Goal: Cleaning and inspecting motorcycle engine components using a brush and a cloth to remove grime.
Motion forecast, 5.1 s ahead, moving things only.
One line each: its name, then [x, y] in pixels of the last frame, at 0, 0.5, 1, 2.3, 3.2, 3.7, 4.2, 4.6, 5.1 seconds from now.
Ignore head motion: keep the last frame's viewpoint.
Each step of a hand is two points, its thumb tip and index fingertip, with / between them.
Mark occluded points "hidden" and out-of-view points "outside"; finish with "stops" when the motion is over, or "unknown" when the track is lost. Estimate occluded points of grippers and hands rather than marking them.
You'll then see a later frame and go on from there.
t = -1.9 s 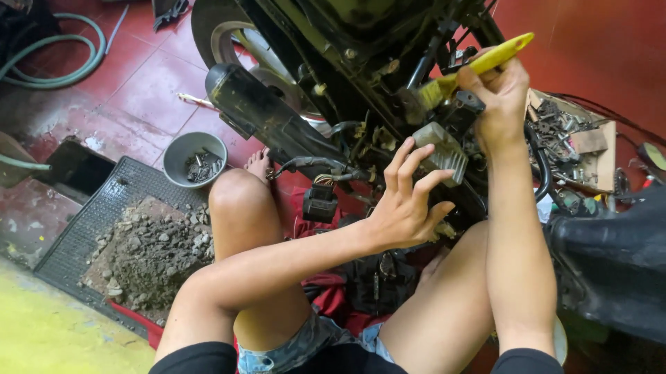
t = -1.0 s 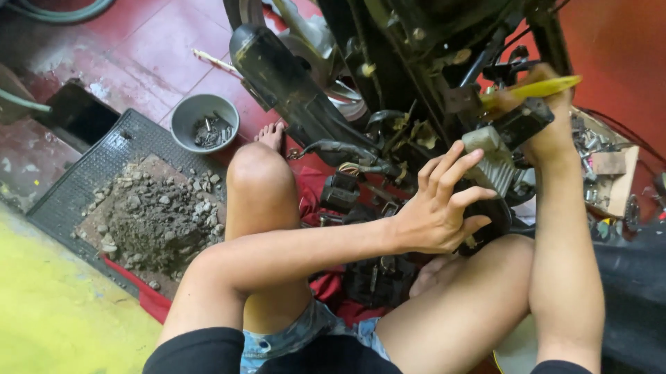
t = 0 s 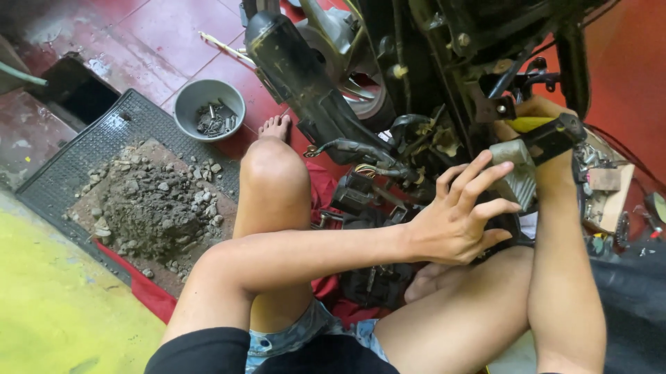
yellow-handled paintbrush: [527, 125] [585, 108] [586, 104] [560, 94] [566, 206] [576, 222] [573, 225] [572, 214] [574, 208]
left hand: [508, 229]/[514, 201] [506, 223]/[509, 194] [506, 209]/[505, 180] [510, 211]/[509, 164] [504, 170]/[507, 124] [523, 179]/[527, 134] [511, 173]/[514, 129] [515, 172]/[522, 128] [513, 176]/[516, 132]
right hand: [502, 117]/[514, 106] [571, 99]/[590, 104] [591, 111]/[580, 95] [539, 103]/[533, 90] [564, 190]/[563, 194] [579, 209]/[570, 202] [572, 209]/[566, 208] [574, 203]/[571, 194] [579, 206]/[577, 192]

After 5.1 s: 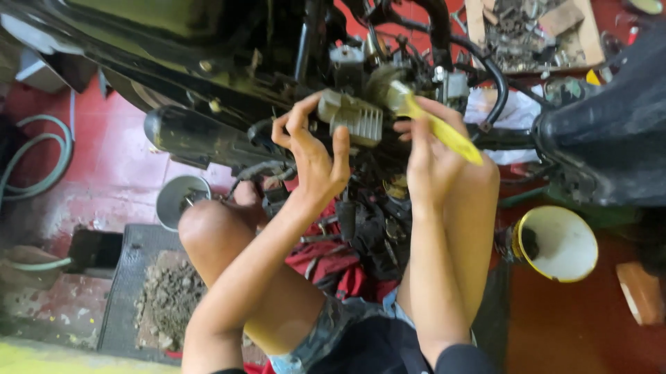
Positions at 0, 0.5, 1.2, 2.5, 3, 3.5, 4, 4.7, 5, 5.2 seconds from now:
yellow-handled paintbrush: [425, 116] [420, 118] [435, 116] [422, 129] [438, 136] [436, 129] [433, 132] [440, 126] [432, 135] [454, 140]
left hand: [347, 129]/[316, 98] [351, 127]/[318, 94] [344, 134]/[320, 93] [358, 127]/[322, 92] [355, 129]/[321, 93] [357, 128]/[323, 94] [357, 126]/[324, 91] [341, 133]/[325, 96] [332, 129]/[318, 94] [343, 140]/[316, 88]
right hand: [422, 113]/[420, 101] [412, 114]/[415, 106] [444, 117]/[441, 112] [417, 129]/[427, 128] [440, 138]/[450, 130] [436, 124]/[442, 122] [423, 126]/[433, 125] [436, 119]/[439, 121] [430, 131]/[437, 132] [458, 138]/[461, 138]

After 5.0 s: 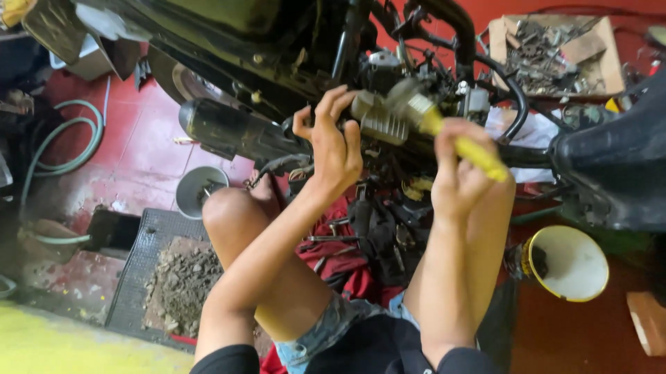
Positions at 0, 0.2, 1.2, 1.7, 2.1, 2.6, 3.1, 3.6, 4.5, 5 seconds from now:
yellow-handled paintbrush: [447, 131] [468, 137] [483, 144] [462, 175] [422, 179] [442, 173] [453, 170] [414, 201] [371, 222] [376, 208]
left hand: [354, 120]/[343, 86] [364, 130]/[343, 80] [385, 130]/[362, 84] [386, 130]/[362, 85] [390, 135]/[366, 89] [392, 135]/[365, 90] [359, 127]/[342, 89] [340, 178]/[348, 156] [360, 172]/[359, 161] [354, 167]/[358, 157]
right hand: [446, 127]/[452, 129] [472, 134]/[475, 136] [479, 138]/[482, 140] [454, 179]/[452, 168] [421, 190]/[415, 182] [437, 180]/[426, 167] [455, 181]/[444, 165] [416, 215]/[390, 196] [369, 227]/[364, 219] [380, 224]/[378, 216]

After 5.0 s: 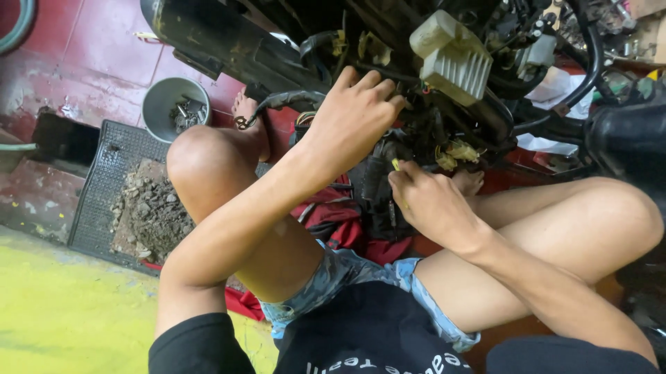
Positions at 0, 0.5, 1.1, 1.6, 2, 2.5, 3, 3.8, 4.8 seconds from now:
yellow-handled paintbrush: [396, 166] [403, 162] [365, 175] [381, 176] [410, 139] [421, 124] [433, 122] [418, 127] [451, 119]
wiring harness with black module: [302, 127] [302, 127] [302, 127] [302, 127] [302, 127] [317, 145] [315, 146] [317, 150] [323, 151]
left hand: [383, 112]/[390, 99] [385, 113]/[394, 97] [367, 125]/[395, 95] [388, 97]/[381, 97] [360, 65]/[339, 67] [321, 121]/[304, 103] [327, 130]/[290, 60] [301, 109]/[273, 132] [303, 24]/[298, 95]
right hand: [398, 185]/[397, 176] [399, 178]/[402, 172] [362, 186]/[365, 189] [376, 189]/[383, 189] [411, 159]/[399, 143] [410, 131]/[403, 125] [428, 125]/[423, 120] [417, 140]/[411, 140] [454, 113]/[441, 118]

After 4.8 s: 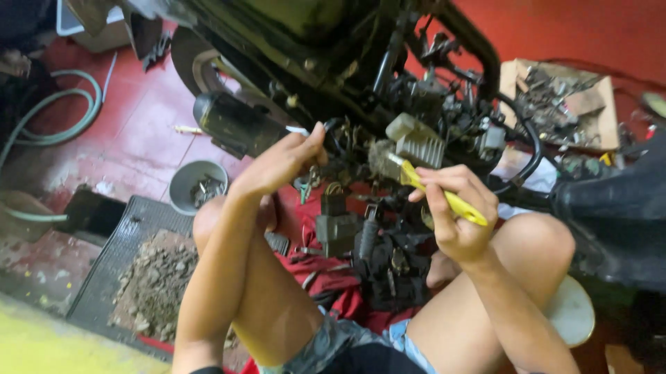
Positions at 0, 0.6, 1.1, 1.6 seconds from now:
yellow-handled paintbrush: [427, 185] [409, 185] [410, 183] [423, 191]
left hand: [322, 123]/[316, 169] [319, 153]/[332, 161] stops
right hand: [428, 181]/[420, 184] [400, 190]/[400, 184] [402, 185]/[402, 185] [419, 195]/[416, 195]

